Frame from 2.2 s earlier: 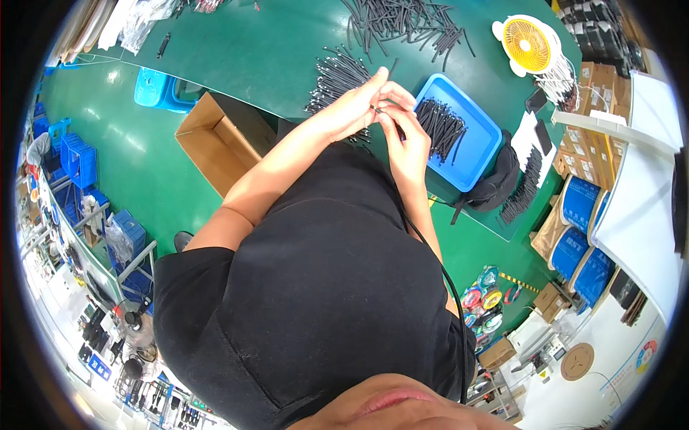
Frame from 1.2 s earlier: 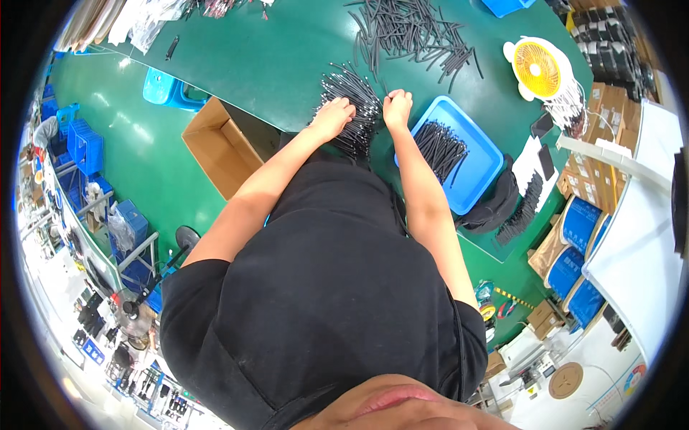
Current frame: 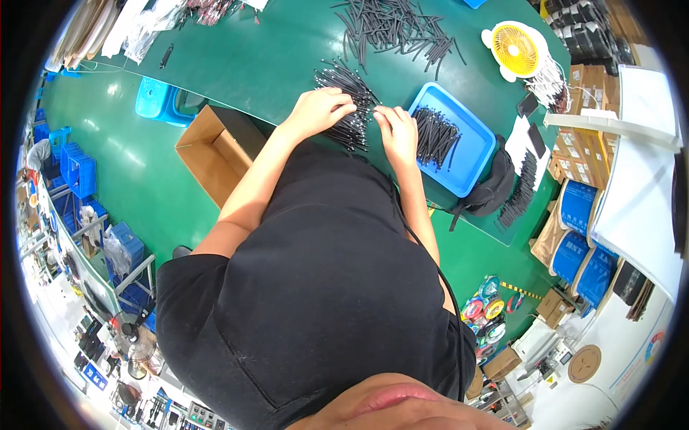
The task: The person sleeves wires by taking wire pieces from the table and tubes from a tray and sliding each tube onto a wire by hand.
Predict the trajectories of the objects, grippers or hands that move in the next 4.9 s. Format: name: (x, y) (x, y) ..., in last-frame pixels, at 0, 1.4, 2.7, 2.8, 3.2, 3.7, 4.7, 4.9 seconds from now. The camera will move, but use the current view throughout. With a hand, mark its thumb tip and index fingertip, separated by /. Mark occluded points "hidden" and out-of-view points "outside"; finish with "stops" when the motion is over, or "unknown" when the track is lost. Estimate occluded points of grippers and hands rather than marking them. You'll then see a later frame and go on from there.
short black tube: (377, 110) (315, 108) hidden hidden hidden hidden hidden hidden
small bunch of black tubes: hidden hidden (362, 51) (360, 53) (391, 91) (393, 97) stops
short black tube: hidden hidden hidden hidden hidden (388, 119) (362, 135) (354, 125)
black wire with metal tips: hidden hidden hidden hidden hidden (362, 103) (343, 133) (334, 125)
left hand: (353, 106)/(346, 105) (365, 68)/(402, 105) (343, 119)/(347, 109) (342, 119)/(345, 110) (344, 112)/(343, 108) (363, 96)/(363, 100) (332, 137)/(341, 131) (326, 128)/(335, 123)
right hand: (376, 116)/(377, 111) (364, 120)/(365, 120) (359, 71)/(357, 58) (360, 73)/(360, 62) (391, 107)/(394, 104) (396, 130)/(390, 121) (363, 135)/(357, 129) (359, 127)/(355, 121)

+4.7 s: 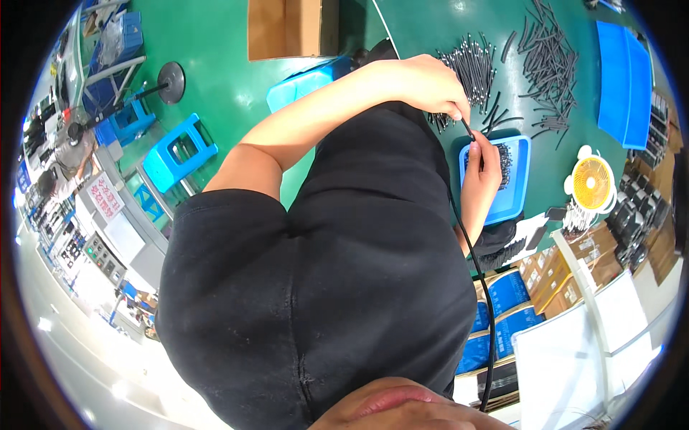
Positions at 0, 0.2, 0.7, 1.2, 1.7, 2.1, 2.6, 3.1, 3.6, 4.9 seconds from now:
short black tube: (475, 141) (477, 127) (485, 129) (482, 159) (489, 175) (477, 175) (488, 168) (491, 179) (489, 178) hidden
black wire with metal tips: (465, 125) (467, 113) (478, 115) (481, 143) (495, 169) (477, 167) (492, 160) (492, 177) (490, 175) hidden
left hand: (456, 118)/(463, 119) (461, 109)/(467, 109) (471, 110)/(477, 108) (473, 135)/(476, 133) (483, 143)/(498, 161) (471, 157)/(480, 166) (525, 152)/(498, 160) (533, 174)/(499, 191) (532, 175)/(502, 196) (439, 82)/(451, 79)
right hand: (478, 143)/(475, 131) (480, 134)/(480, 124) (490, 137)/(488, 128) (484, 162)/(479, 154) (488, 184)/(485, 171) (478, 182)/(478, 175) (483, 184)/(483, 181) (483, 184)/(490, 179) (479, 182)/(486, 179) (491, 131)/(500, 130)

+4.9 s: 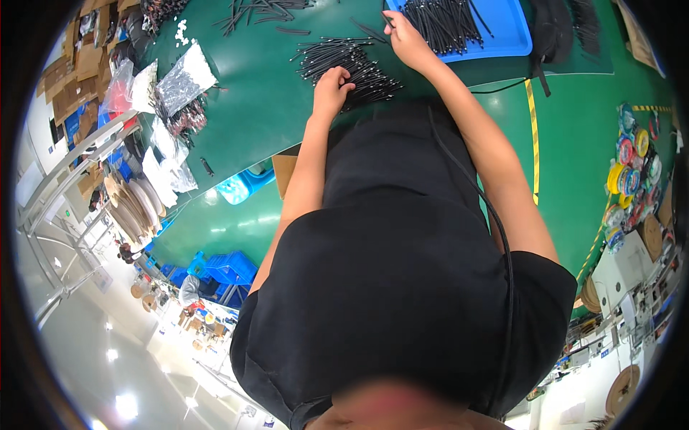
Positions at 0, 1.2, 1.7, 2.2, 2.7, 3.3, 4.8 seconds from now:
short black tube: (385, 18) (386, 59) (363, 49) (320, 52) (300, 88) (327, 86) hidden
black wire with metal tips: hidden (368, 68) (340, 57) (302, 66) (291, 94) (311, 103) hidden
left hand: (354, 86)/(347, 77) (362, 72)/(359, 70) (331, 62)/(332, 62) (292, 74)/(297, 73) (283, 90)/(291, 97) (227, 95)/(314, 59) (346, 60)/(341, 47)
right hand: (389, 28)/(386, 16) (389, 61)/(392, 57) (369, 51)/(374, 47) (332, 51)/(335, 45) (312, 89)/(314, 81) (338, 107)/(339, 98) (378, 24)/(379, 16)

